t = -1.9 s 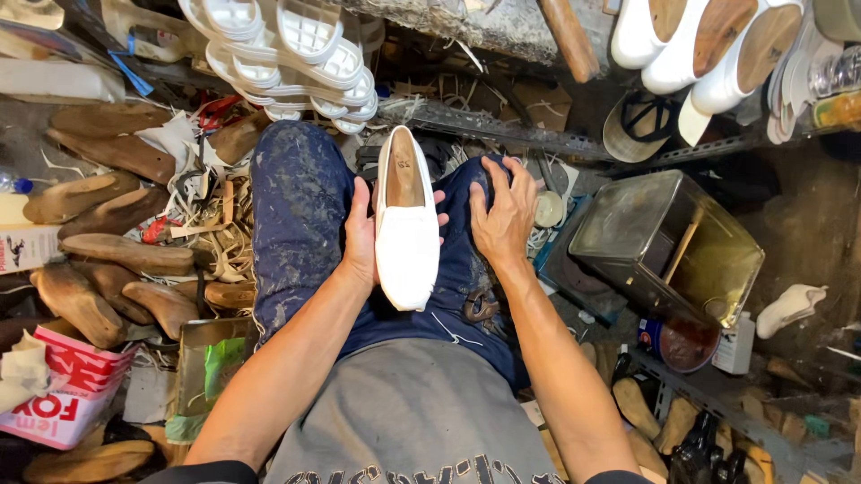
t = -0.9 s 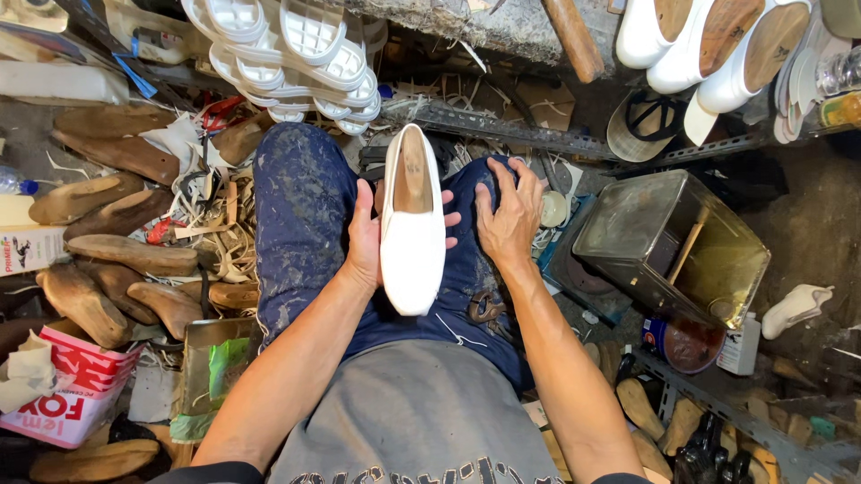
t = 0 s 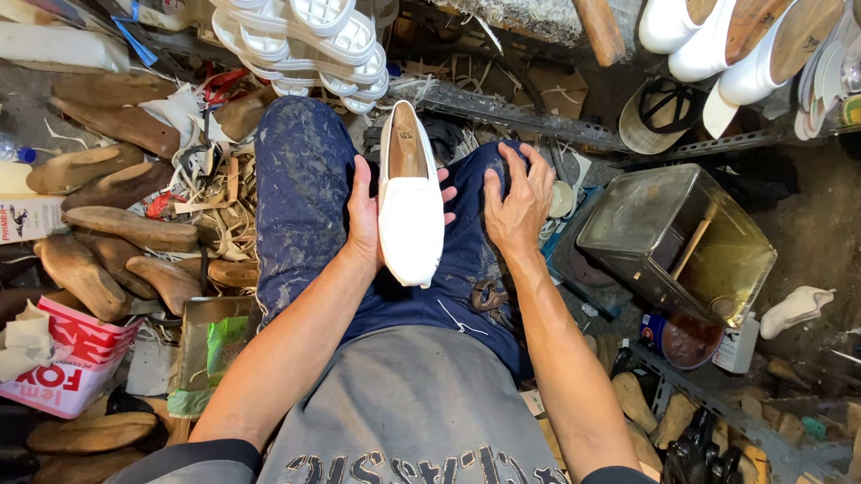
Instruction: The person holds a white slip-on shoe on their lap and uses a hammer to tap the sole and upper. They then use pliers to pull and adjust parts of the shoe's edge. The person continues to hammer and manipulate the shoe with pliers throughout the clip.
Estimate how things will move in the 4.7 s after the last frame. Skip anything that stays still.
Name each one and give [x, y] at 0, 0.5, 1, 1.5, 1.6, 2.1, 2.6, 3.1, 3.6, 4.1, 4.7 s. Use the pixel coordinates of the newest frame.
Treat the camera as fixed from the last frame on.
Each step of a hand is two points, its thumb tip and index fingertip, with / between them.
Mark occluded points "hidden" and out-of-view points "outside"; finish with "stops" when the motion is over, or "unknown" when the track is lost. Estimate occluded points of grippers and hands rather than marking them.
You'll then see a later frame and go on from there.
white slip-on shoe on a wooden last: [410, 196] [411, 196] [413, 196] [406, 193] [408, 194] [357, 190] [389, 210] [399, 218] [402, 195] [391, 187] [396, 184]
left hand: [354, 158]/[429, 164] [355, 156]/[430, 158] [361, 155]/[434, 160] [364, 155]/[435, 165] [366, 155]/[439, 167] [333, 219]/[407, 195] [366, 233]/[430, 213] [372, 244]/[436, 224] [308, 242]/[339, 154] [352, 164]/[327, 129] [368, 163]/[362, 134]
right hand: [490, 171]/[501, 146] [490, 171]/[501, 147] [490, 170]/[501, 145] [491, 170]/[503, 145] [491, 171]/[502, 145] [491, 173]/[501, 149] [493, 173]/[505, 148] [493, 173]/[505, 147] [492, 256]/[446, 195] [435, 221]/[455, 156] [438, 164]/[444, 156]

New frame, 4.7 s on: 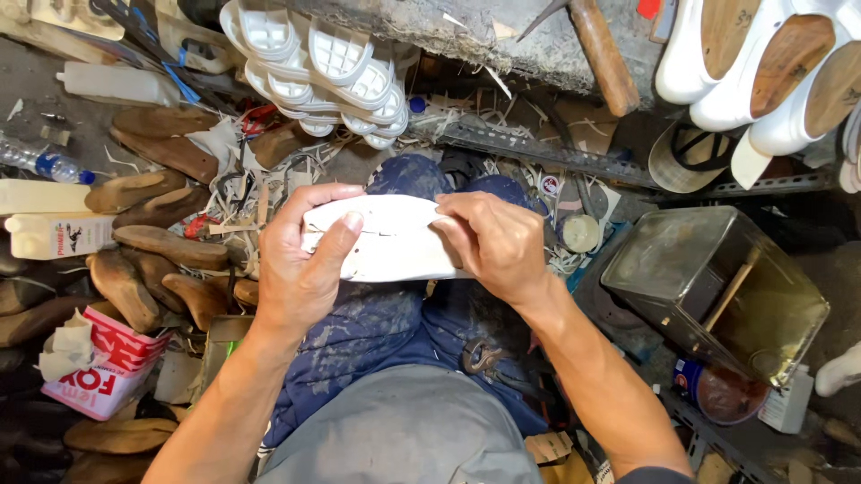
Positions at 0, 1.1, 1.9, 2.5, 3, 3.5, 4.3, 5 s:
white slip-on shoe on a wooden last: [390, 238] [441, 259] [454, 269] [443, 229] [473, 227] [473, 237] [458, 241] [461, 286]
metal pincer pliers: [500, 372] [500, 372] [500, 372] [510, 373] [554, 390] [519, 362] [470, 343] [465, 373]
left hand: [361, 220]/[359, 191] [404, 208]/[419, 202] [426, 220]/[442, 213] [369, 237]/[389, 211] [441, 257]/[454, 228] [460, 261]/[445, 246] [402, 277]/[409, 236] [411, 324]/[428, 298]
right hand: [433, 218]/[441, 209] [452, 242]/[441, 225] [457, 247]/[452, 232] [551, 324]/[546, 328] [590, 379]/[556, 378] [501, 387]/[518, 350] [474, 366]/[471, 354] [473, 407]/[467, 373]

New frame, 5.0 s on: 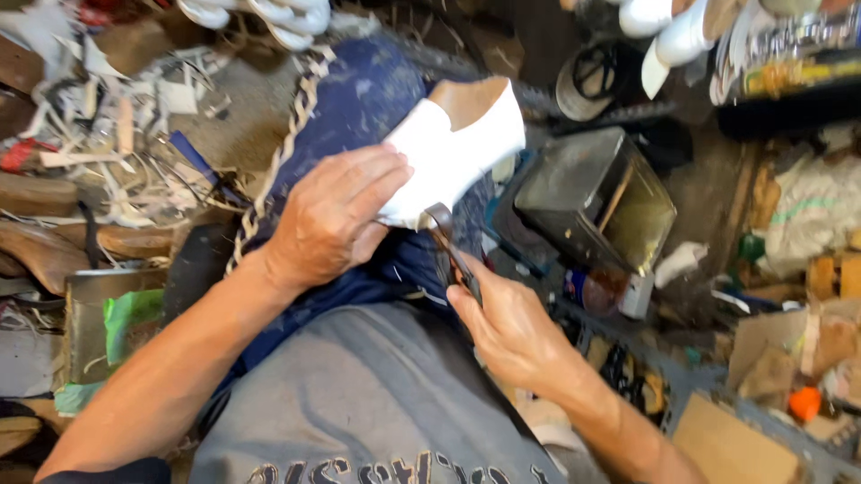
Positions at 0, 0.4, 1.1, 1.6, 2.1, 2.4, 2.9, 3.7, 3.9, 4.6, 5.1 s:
white slip-on shoe on a wooden last: [447, 155] [436, 169] [428, 126] [427, 116] [427, 113] [425, 111] [418, 114] [414, 121] [416, 123] [432, 144] [424, 126]
metal pincer pliers: [451, 251] [452, 243] [438, 190] [436, 177] [434, 178] [431, 182] [431, 190] [460, 226] [430, 236] [438, 235] [439, 194]
left hand: [390, 204]/[409, 172] [388, 208]/[401, 161] [383, 150]/[400, 110] [374, 142]/[393, 100] [382, 134]/[401, 98] [381, 129]/[396, 95] [362, 137]/[371, 97] [357, 160]/[372, 115] [356, 170]/[375, 119] [384, 199]/[403, 163] [381, 172]/[377, 83]
right hand: [455, 289]/[441, 262] [458, 283]/[458, 300] [447, 222]/[444, 235] [448, 206]/[449, 231] [442, 202]/[437, 206] [439, 209]/[430, 205] [431, 214]/[415, 261] [442, 269]/[433, 241] [441, 261]/[439, 249] [446, 272]/[439, 262] [446, 233]/[454, 253]

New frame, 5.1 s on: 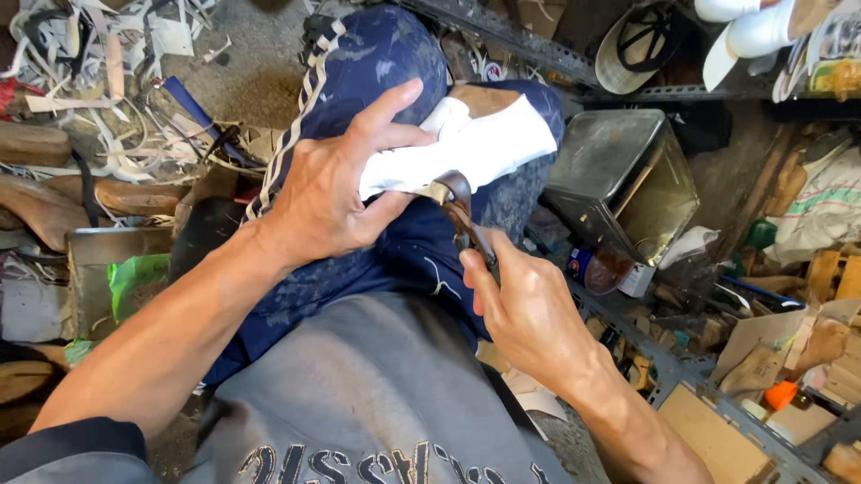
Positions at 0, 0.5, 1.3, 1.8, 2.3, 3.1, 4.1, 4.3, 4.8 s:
white slip-on shoe on a wooden last: [457, 145] [472, 118] [465, 135] [461, 144] [446, 174] [448, 163] [449, 161] [449, 162] [431, 154]
metal pincer pliers: [465, 222] [476, 195] [455, 223] [454, 227] [465, 294] [458, 262] stops
left hand: [403, 187]/[409, 96] [412, 163]/[428, 68] [427, 192]/[425, 133] [424, 191]/[422, 148] [407, 177]/[407, 144] [402, 177]/[402, 134] [405, 178]/[405, 133] [405, 178]/[404, 134] [413, 171]/[409, 121]
right hand: [468, 258]/[473, 276] [473, 232]/[470, 227] [451, 238]/[448, 251] [470, 245]/[471, 220] [479, 315]/[479, 293] outside outside outside [476, 122]/[466, 124]

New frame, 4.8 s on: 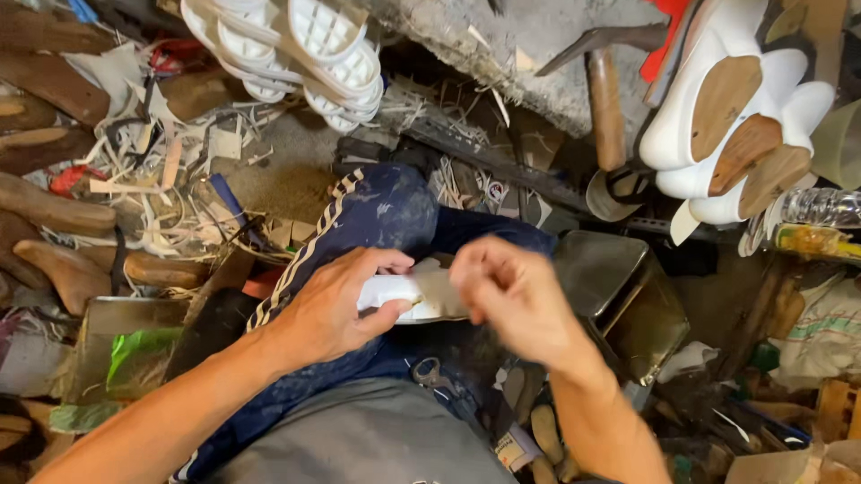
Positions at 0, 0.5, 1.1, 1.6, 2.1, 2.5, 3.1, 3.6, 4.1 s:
white slip-on shoe on a wooden last: [424, 292] [438, 292] [433, 289] [431, 289] [437, 295] [437, 298] [435, 302] [435, 298] [437, 314]
wooden-handled hammer: [604, 94] [604, 94] [604, 94] [604, 94] [604, 90] [621, 173] [501, 346] [534, 415] [469, 389]
right hand: [462, 277]/[454, 278] [429, 310]/[424, 319] [430, 306]/[428, 315] [424, 304]/[423, 313] [598, 124]/[598, 123] [598, 192]/[612, 158] [492, 357]/[479, 325] [517, 378]/[505, 347] [453, 366]/[456, 317]

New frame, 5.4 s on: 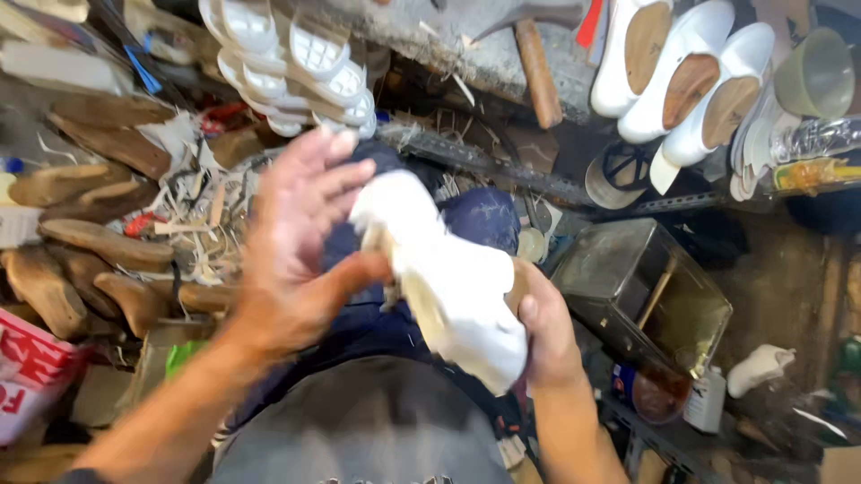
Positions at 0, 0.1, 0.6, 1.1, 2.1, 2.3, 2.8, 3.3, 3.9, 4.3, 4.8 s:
white slip-on shoe on a wooden last: [441, 280] [449, 255] [415, 291] [407, 248] [401, 249] [400, 249] [398, 249] [400, 248] [407, 254] [432, 247] [406, 239]
metal pincer pliers: [452, 356] [452, 356] [452, 356] [452, 356] [452, 356] [452, 356] [452, 356] [452, 356] [454, 367] [454, 373] [419, 348]
left hand: [391, 301]/[393, 196] [394, 290]/[403, 204] [405, 307]/[416, 249] [344, 207]/[401, 181] [381, 216]/[408, 212] [380, 215]/[408, 213] [370, 213]/[410, 205] [373, 217]/[408, 207] [364, 272]/[419, 293] [446, 231]/[438, 191] [372, 249]/[366, 217]
right hand: [518, 306]/[492, 273] [499, 324]/[502, 290] [493, 289]/[499, 274] [477, 282]/[485, 267] [480, 278]/[480, 270] [480, 278]/[480, 270] [480, 278]/[480, 270] [480, 278]/[480, 270] [494, 305]/[492, 297] [475, 390]/[475, 377] [422, 367]/[420, 360]

